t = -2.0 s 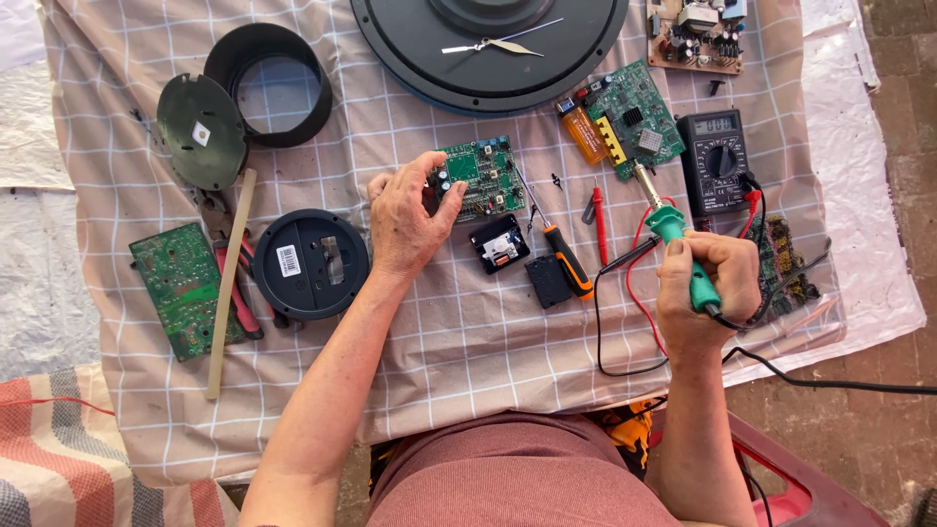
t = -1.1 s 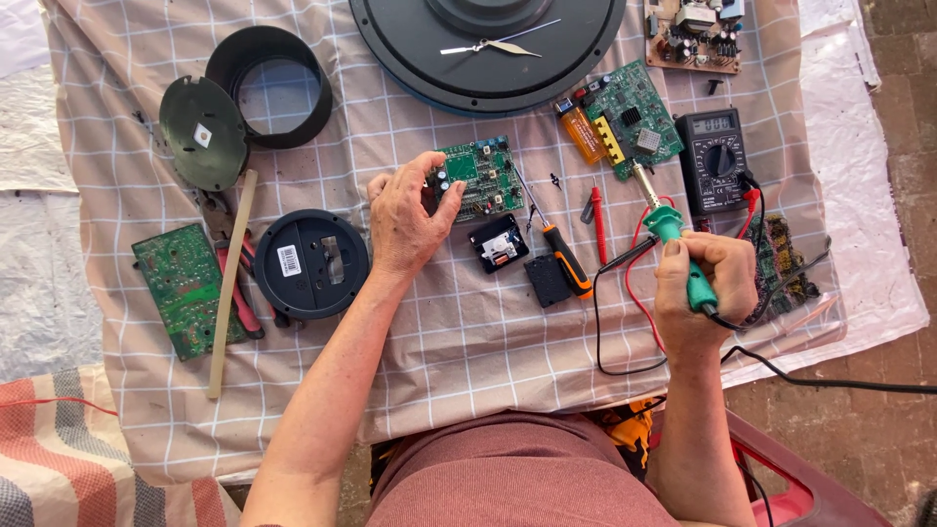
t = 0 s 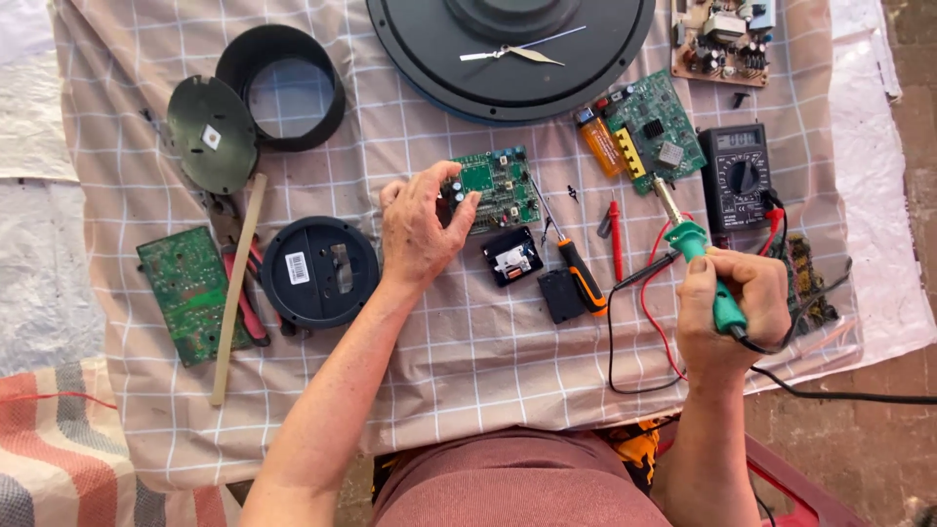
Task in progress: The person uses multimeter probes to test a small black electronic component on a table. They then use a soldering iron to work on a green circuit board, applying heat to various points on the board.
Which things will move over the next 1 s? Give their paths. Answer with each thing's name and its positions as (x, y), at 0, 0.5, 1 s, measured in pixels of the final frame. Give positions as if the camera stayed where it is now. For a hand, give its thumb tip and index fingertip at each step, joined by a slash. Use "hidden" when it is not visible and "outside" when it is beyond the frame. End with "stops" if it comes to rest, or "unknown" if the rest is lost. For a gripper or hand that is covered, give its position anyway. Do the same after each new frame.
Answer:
green-handled soldering iron: (697, 256) (684, 298) (607, 319)
right hand: (708, 261)/(710, 270) (716, 318)/(715, 323) (645, 319)/(630, 320)

